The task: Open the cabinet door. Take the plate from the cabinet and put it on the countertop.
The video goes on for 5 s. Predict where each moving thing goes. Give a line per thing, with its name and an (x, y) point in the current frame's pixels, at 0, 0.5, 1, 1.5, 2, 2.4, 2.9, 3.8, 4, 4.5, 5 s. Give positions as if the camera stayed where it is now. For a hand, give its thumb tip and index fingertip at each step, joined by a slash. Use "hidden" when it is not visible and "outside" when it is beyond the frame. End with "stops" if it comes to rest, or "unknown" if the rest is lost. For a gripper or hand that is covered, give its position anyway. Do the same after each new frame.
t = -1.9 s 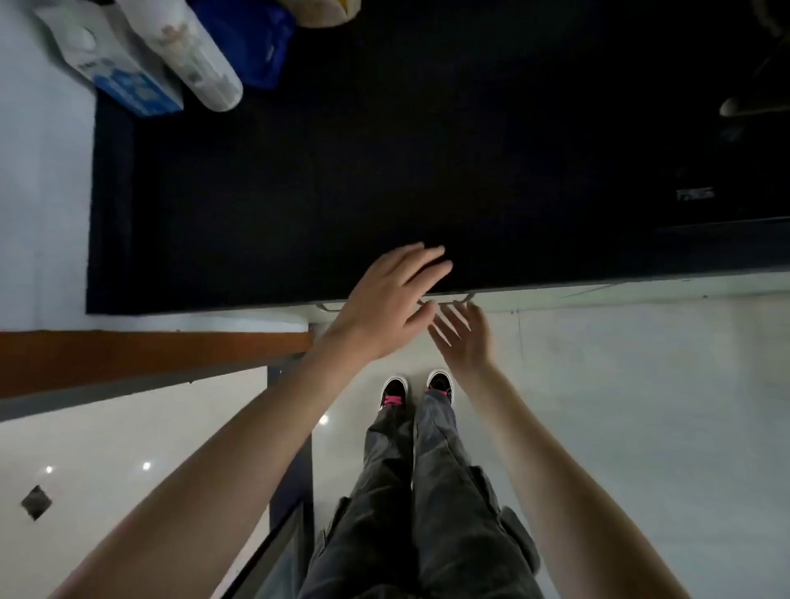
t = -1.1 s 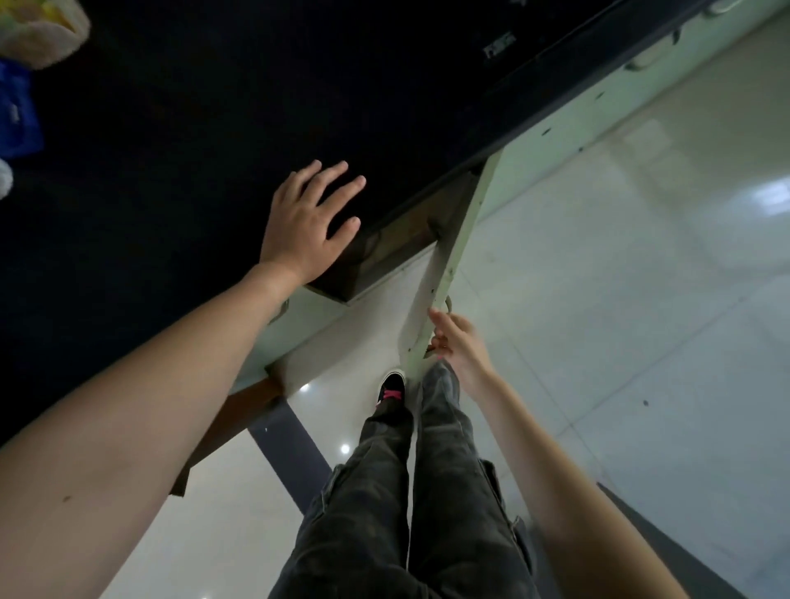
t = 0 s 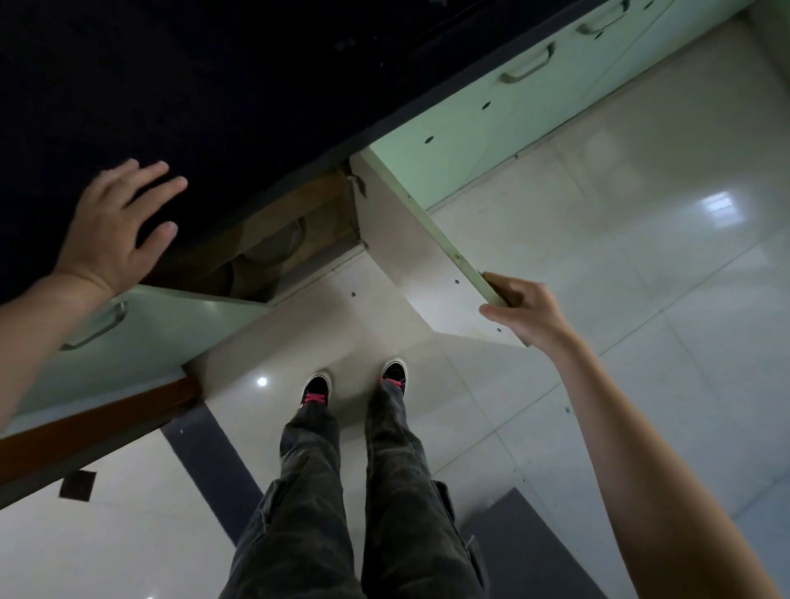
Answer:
light green cabinet door: (136, 336) (136, 336) (136, 336) (136, 336) (140, 368) (106, 432) (64, 472) (13, 526) outside stops
left hand: (171, 217)/(177, 172) (154, 227)/(160, 184) (63, 389)/(77, 379) (44, 347)/(74, 333) (84, 404)/(113, 394) (58, 515)/(70, 505) (22, 595)/(13, 597) outside outside (215, 410)/(211, 402) (200, 314)/(198, 312)
right hand: (486, 310)/(475, 278) (451, 287)/(467, 239) (25, 334)/(1, 292) (0, 334)/outside outside outside outside outside (31, 440)/(18, 414) (250, 350)/(241, 341) (236, 282)/(233, 275)

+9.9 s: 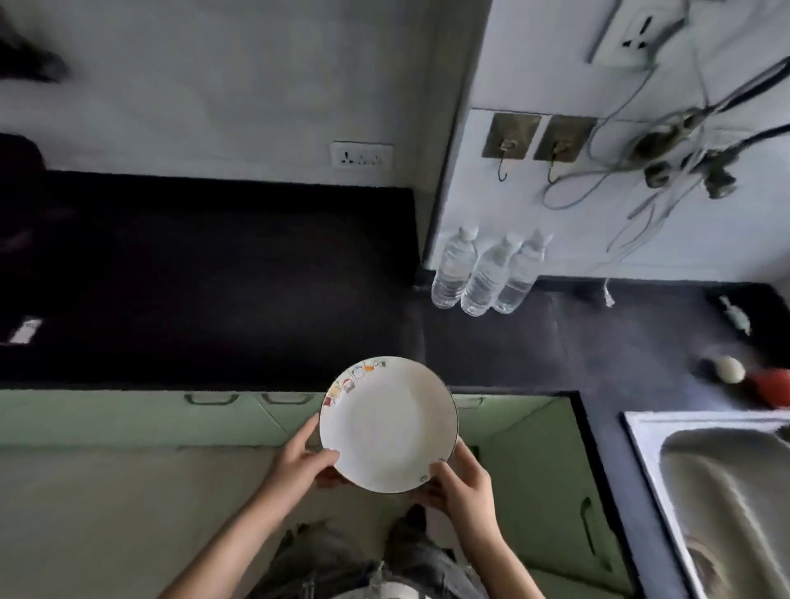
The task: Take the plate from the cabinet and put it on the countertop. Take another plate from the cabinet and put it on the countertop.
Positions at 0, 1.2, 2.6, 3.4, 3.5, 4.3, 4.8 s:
white plate with colorful cartoon rim: (388, 424) (357, 217) (352, 206) hidden hidden hidden hidden
left hand: (338, 454)/(328, 407) (333, 243)/(325, 228) (225, 429)/(225, 408) outside outside outside outside
right hand: (431, 465)/(429, 428) (385, 255)/(391, 241) (300, 336)/(293, 353) outside outside outside outside

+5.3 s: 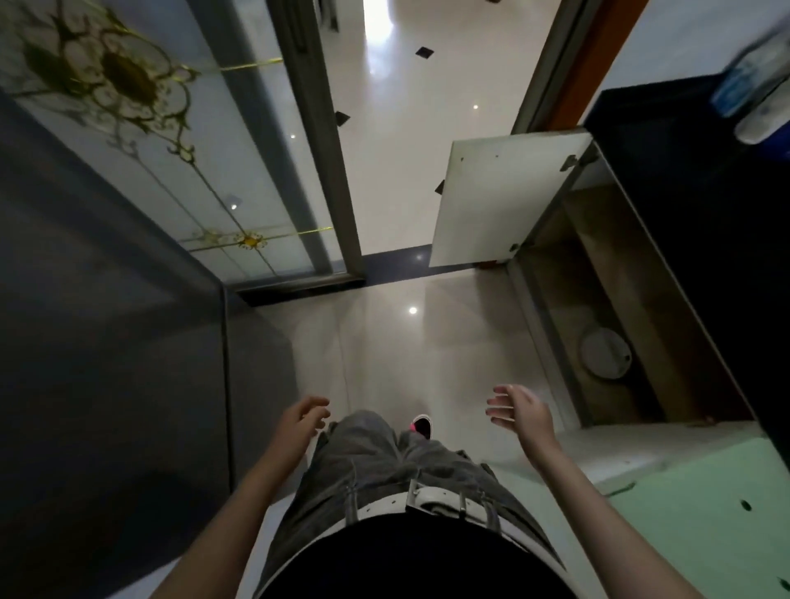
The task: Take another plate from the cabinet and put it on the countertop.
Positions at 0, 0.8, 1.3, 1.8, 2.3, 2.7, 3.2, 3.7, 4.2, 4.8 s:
white plate with yellow and brown cartoon rim: (606, 353) (606, 353) (606, 353) (606, 353) (592, 351) (552, 328) (624, 309) (551, 421) outside outside
left hand: (321, 412)/(332, 409) (468, 206)/(469, 213) (544, 299)/(551, 301) (575, 332)/(576, 330) (573, 339)/(579, 333) (527, 317)/(527, 313) (575, 283)/(588, 277) (530, 366)/(548, 374) outside outside
right hand: (509, 392)/(493, 396) (563, 306)/(550, 302) (584, 357)/(580, 354) (591, 383)/(588, 377) (582, 370)/(595, 368) (547, 354)/(563, 351) (594, 362)/(625, 359) (486, 441)/(516, 477) outside outside

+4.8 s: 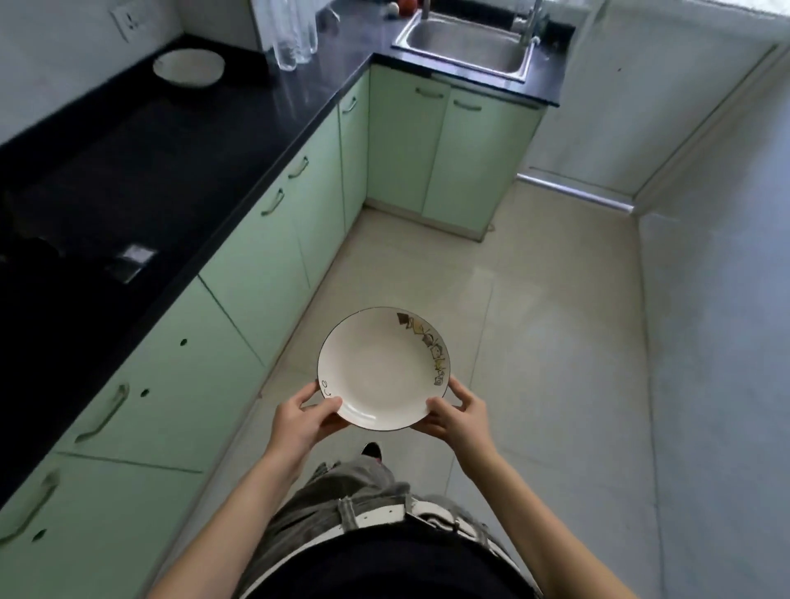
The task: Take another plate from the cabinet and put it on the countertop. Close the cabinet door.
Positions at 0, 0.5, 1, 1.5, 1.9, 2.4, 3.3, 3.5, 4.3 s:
white plate with yellow and brown cartoon rim: (384, 368) (411, 204) (330, 134) (235, 97) (168, 93) (147, 99) (143, 82) (143, 82) hidden
left hand: (339, 404)/(334, 383) (381, 232)/(369, 222) (321, 166)/(298, 180) (232, 119)/(221, 131) (171, 118)/(161, 122) (151, 120)/(138, 125) (170, 104)/(166, 100) (231, 148)/(224, 141) (447, 212)/(441, 215)
right hand: (427, 409)/(435, 373) (445, 229)/(449, 210) (364, 134)/(354, 119) (269, 96)/(259, 92) (200, 90)/(188, 83) (178, 97)/(166, 88) (201, 75)/(198, 82) (223, 94)/(226, 103) (311, 210)/(319, 212)

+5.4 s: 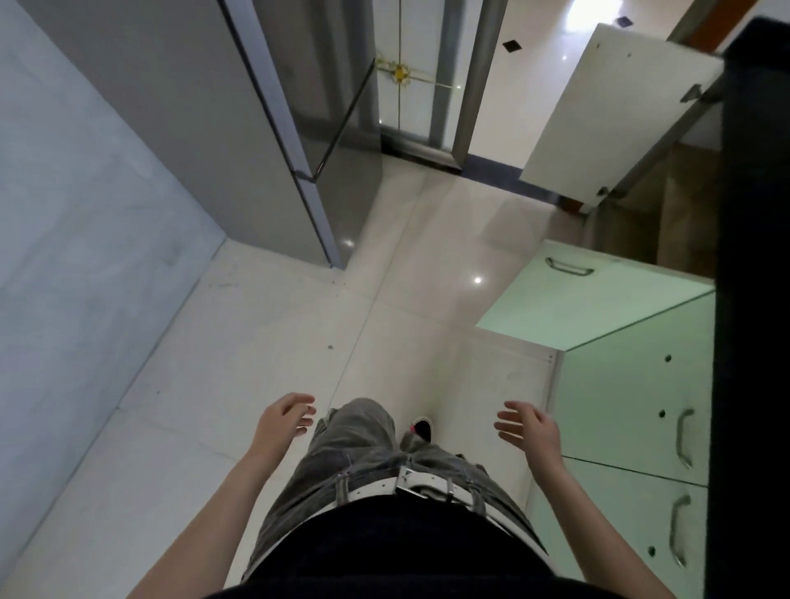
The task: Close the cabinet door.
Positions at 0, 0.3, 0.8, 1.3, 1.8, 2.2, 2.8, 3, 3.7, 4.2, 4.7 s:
light green cabinet door: (580, 296) (580, 296) (580, 296) (580, 296) (580, 296) (580, 296) (580, 296) (576, 290) (659, 229) (683, 225) (700, 221)
left hand: (304, 409)/(316, 405) (311, 314)/(320, 313) (396, 136)/(403, 138) (474, 64)/(480, 67) (562, 33)/(562, 42) (663, 73)/(661, 86) (732, 193)/(759, 209) (744, 191)/(765, 209) (747, 193)/(774, 210) stops
right hand: (517, 408)/(502, 409) (500, 285)/(488, 288) (536, 199)/(525, 202) (599, 124)/(588, 125) (615, 115)/(609, 114) (634, 145)/(637, 142) (643, 259)/(653, 281) (628, 270)/(643, 287) (691, 213)/(685, 252) (702, 209)/(700, 251) (706, 210)/(705, 240)

